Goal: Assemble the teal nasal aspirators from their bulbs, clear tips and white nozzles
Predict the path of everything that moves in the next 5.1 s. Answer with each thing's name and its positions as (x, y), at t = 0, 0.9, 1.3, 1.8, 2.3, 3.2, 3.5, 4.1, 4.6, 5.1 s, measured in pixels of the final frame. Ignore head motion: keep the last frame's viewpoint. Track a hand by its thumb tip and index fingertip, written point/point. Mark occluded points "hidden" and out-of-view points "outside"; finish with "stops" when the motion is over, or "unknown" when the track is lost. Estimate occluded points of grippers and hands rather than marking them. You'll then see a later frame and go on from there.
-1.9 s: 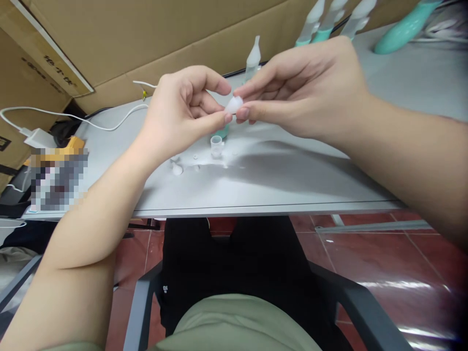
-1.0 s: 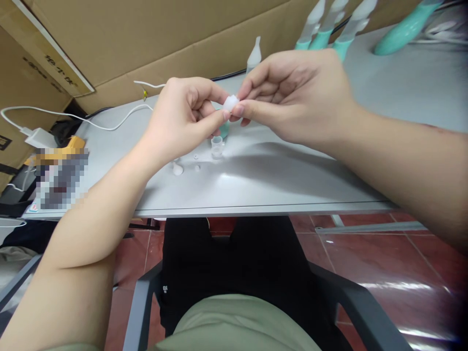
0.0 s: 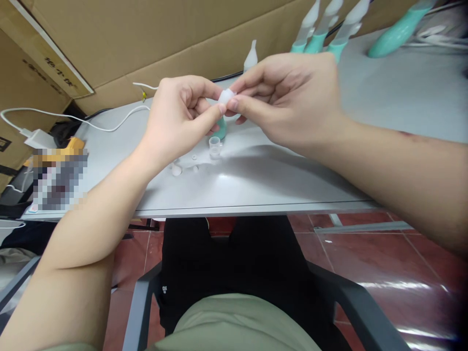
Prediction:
white nozzle: (226, 98) (220, 152) (218, 170) stops
teal bulb: hidden (245, 98) (245, 98) (243, 101) (237, 104) (218, 115) (220, 120) (223, 128) (214, 107) (254, 106)
clear plastic tip chamber: (249, 76) (249, 76) (249, 76) (249, 78) (248, 80) (247, 93) (251, 110) (253, 122) (258, 125) (287, 57)
white nozzle: (251, 57) (251, 57) (251, 57) (251, 58) (255, 61) (275, 79) (280, 87) (284, 94) (295, 87) (348, 20)
right hand: (214, 105)/(227, 105) (237, 165)/(238, 167) (232, 149)/(244, 150) (241, 94)/(247, 77) unknown

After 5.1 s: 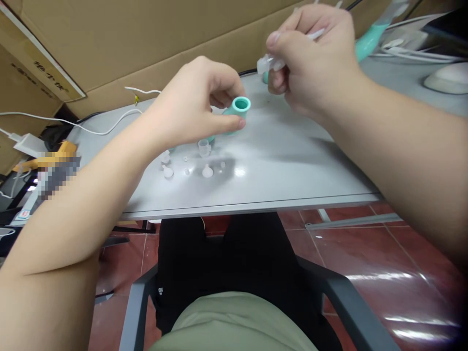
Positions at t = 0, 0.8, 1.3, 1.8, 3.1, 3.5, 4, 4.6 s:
teal bulb: (237, 110) (245, 125) stops
clear plastic tip chamber: (266, 65) (255, 80) (246, 104) (248, 119) (231, 112) (230, 100) (227, 91) (229, 98)
white nozzle: (314, 35) (294, 60) (278, 78) (270, 114) (262, 162) stops
right hand: (252, 46)/(284, 48) (243, 44)/(265, 68) (229, 73)/(261, 93) (226, 103)/(286, 108) (244, 98)/(258, 111) (218, 106)/(242, 105) (213, 96)/(242, 93) (227, 113)/(242, 102)

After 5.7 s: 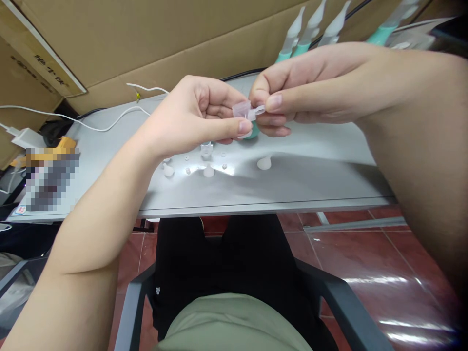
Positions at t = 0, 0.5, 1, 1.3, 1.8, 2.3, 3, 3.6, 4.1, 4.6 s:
clear plastic tip chamber: (244, 112) (249, 134) (252, 146) (250, 145) hidden hidden (252, 146) stops
white nozzle: (264, 163) (264, 163) (264, 163) (264, 163) (264, 163) (258, 165) (255, 96) (251, 80) (245, 81) (247, 77)
left hand: (287, 123)/(245, 123) (241, 143)/(257, 140) (238, 152)/(244, 148) (238, 155)/(247, 142) (246, 156)/(274, 152) (247, 157)/(250, 170) (246, 91)/(249, 107) (254, 79)/(255, 85) (240, 90)/(242, 107) (235, 88)/(237, 105)

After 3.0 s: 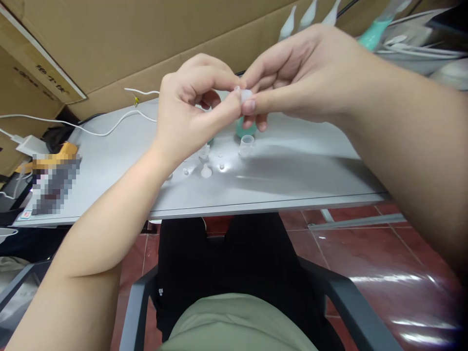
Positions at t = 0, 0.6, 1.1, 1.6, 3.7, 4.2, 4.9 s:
white nozzle: (246, 98) (242, 82) (236, 83) (238, 80) (249, 166) stops
left hand: (238, 93)/(242, 108) (245, 81)/(246, 87) (233, 92)/(236, 108) (228, 90)/(230, 106) (233, 161)/(242, 170) (254, 150)/(255, 126) (165, 178)/(173, 173)
right hand: (224, 113)/(234, 107) (230, 92)/(228, 73) (230, 86)/(231, 85) (221, 84)/(239, 82) unknown

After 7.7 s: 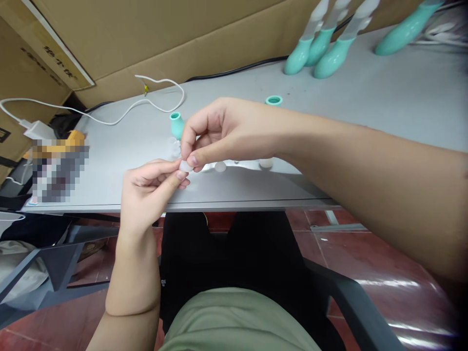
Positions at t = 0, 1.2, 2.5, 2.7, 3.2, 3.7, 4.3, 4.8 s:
white nozzle: (186, 167) (185, 168) (176, 160) (177, 161) (175, 160) (174, 160) (177, 162) (182, 167)
left hand: (194, 169)/(183, 162) (194, 171)/(187, 165) (183, 162)/(173, 158) (182, 164)/(174, 160) (181, 160)/(172, 158) (183, 161)/(173, 158) (183, 164)/(174, 159) (188, 167)/(182, 162)
right hand: (181, 164)/(185, 160) (183, 168)/(185, 165) (182, 154)/(184, 161) (176, 153)/(188, 161) (175, 153)/(179, 160) (175, 153)/(189, 161) (179, 165)/(183, 164) (181, 169)/(191, 164)

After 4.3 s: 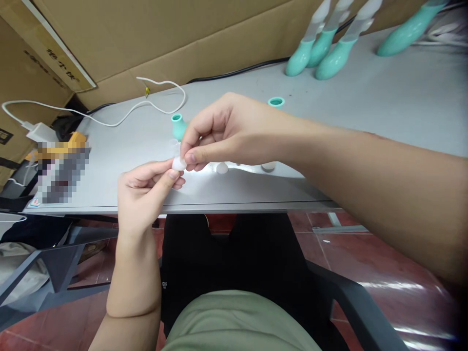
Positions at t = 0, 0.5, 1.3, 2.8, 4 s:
white nozzle: (179, 164) (184, 170) (180, 162) (187, 173) (167, 166)
left hand: (184, 166)/(176, 161) (189, 169)/(183, 164) (186, 164)/(180, 163) (199, 178)/(189, 170) (163, 168)/(173, 166)
right hand: (181, 167)/(185, 166) (183, 171)/(193, 166) (180, 159)/(186, 165) (186, 184)/(196, 171) (191, 153)/(212, 156)

